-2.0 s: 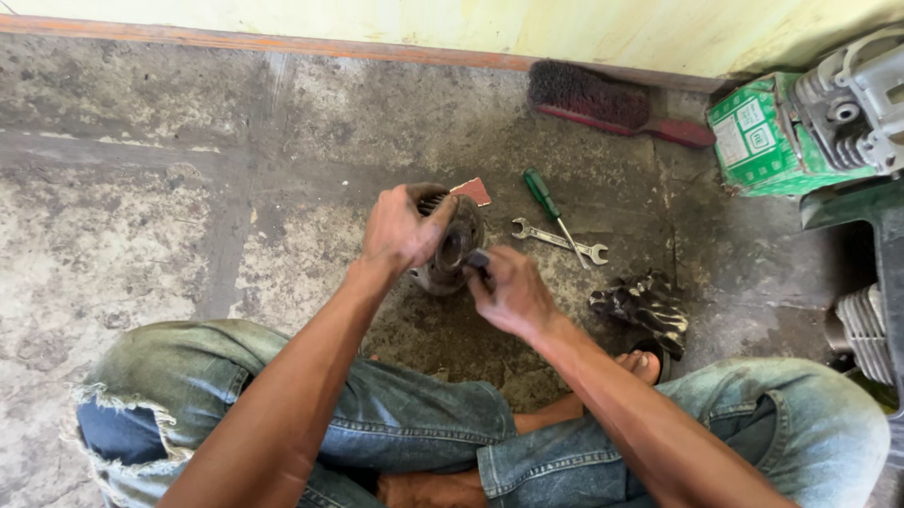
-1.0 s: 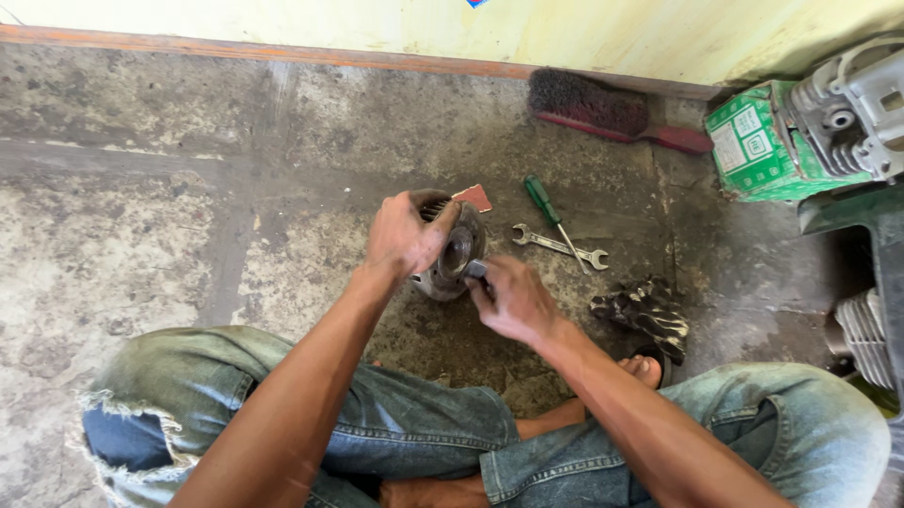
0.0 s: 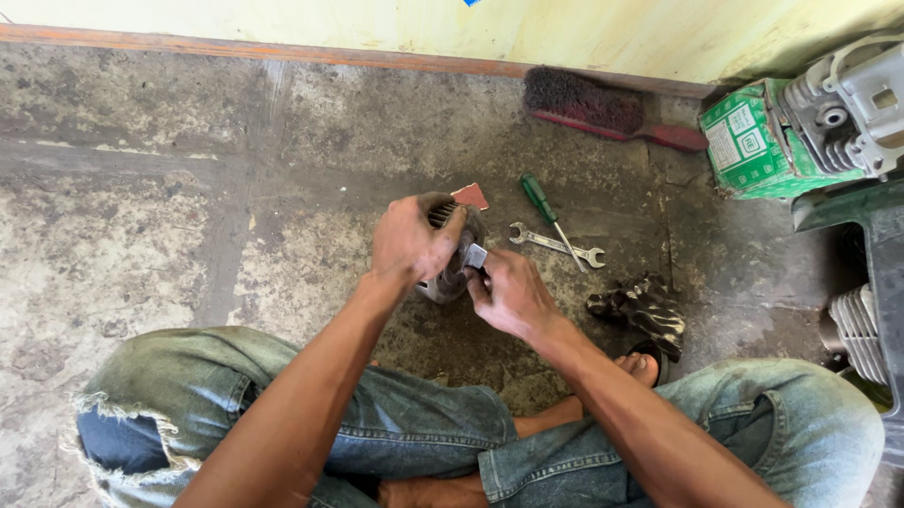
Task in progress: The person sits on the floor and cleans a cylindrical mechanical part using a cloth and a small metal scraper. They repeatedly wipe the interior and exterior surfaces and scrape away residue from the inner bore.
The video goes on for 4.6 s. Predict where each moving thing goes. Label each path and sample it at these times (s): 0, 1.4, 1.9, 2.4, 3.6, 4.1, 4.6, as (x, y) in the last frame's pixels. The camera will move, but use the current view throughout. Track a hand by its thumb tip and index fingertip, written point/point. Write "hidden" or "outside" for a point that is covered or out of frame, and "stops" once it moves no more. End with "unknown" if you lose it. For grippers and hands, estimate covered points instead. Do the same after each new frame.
small flat silver scraper: (476, 257) (529, 245) (529, 245) hidden (491, 240) (487, 254) (477, 254)
dark patterned cloth: (641, 313) (595, 279) (454, 242) (485, 248) (645, 321) stops
left hand: (466, 211)/(449, 196) (453, 194)/(434, 197) (443, 198)/(430, 202) (452, 190)/(437, 198) (458, 201)/(443, 206) (478, 225)/(455, 220) (475, 224)/(455, 224)
right hand: (477, 280)/(479, 272) (574, 245)/(582, 236) (470, 290)/(450, 269) (508, 219)/(502, 211) (484, 247)/(482, 236) (480, 263)/(489, 258) (477, 270)/(479, 262)

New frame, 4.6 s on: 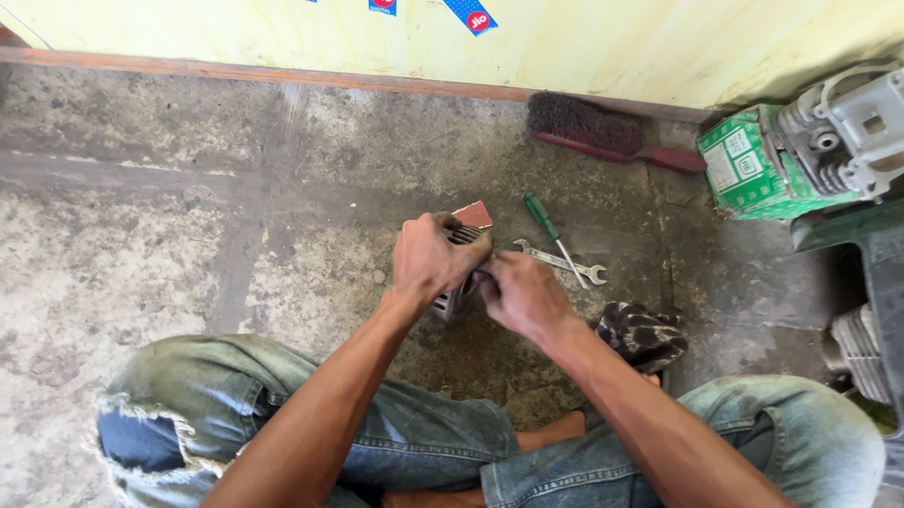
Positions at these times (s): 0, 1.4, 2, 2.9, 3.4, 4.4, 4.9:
round finned metal cylinder head: (456, 271) (453, 273) (452, 272) (452, 272) (443, 284) (458, 262) (458, 257)
small flat silver scraper: (483, 268) (485, 290) (486, 279) (484, 276) (499, 273) (479, 262) (479, 264)
left hand: (481, 239)/(462, 239) (465, 233)/(446, 225) (457, 230)/(439, 227) (454, 227)/(433, 227) (471, 243)/(423, 236) (481, 234)/(443, 225) (482, 229)/(460, 213)

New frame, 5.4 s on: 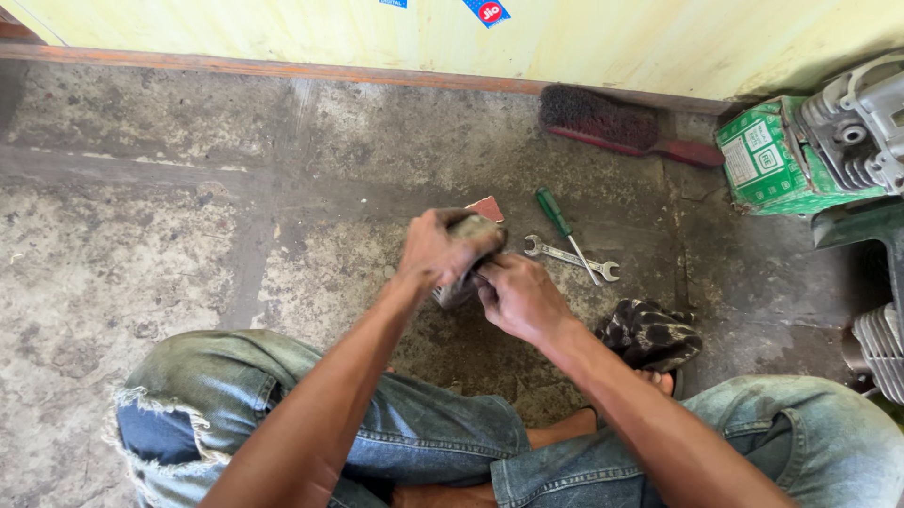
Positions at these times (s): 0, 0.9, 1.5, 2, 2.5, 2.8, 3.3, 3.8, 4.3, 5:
right hand: (486, 284)/(485, 276) (492, 286)/(487, 280) (482, 285)/(477, 276) (505, 276)/(504, 269) (503, 290)/(505, 279) (494, 289)/(497, 280) (487, 294)/(494, 293) (497, 291)/(502, 281) (487, 294)/(488, 284) (493, 296)/(500, 287)

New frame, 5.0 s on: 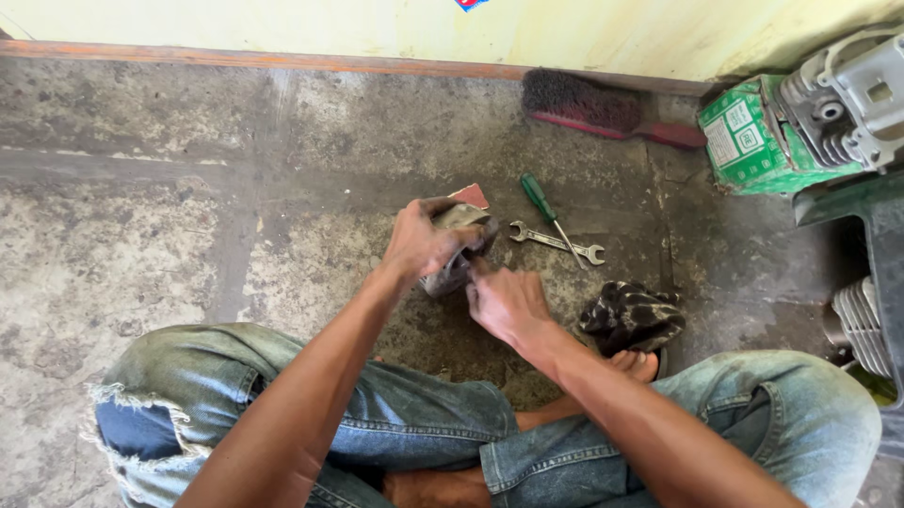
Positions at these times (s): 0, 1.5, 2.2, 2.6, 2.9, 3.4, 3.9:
right hand: (479, 281)/(486, 271) (482, 288)/(492, 280) (478, 301)/(493, 305) (480, 303)/(489, 298) (489, 307)/(501, 309) (490, 304)/(500, 308) (478, 297)/(493, 300)

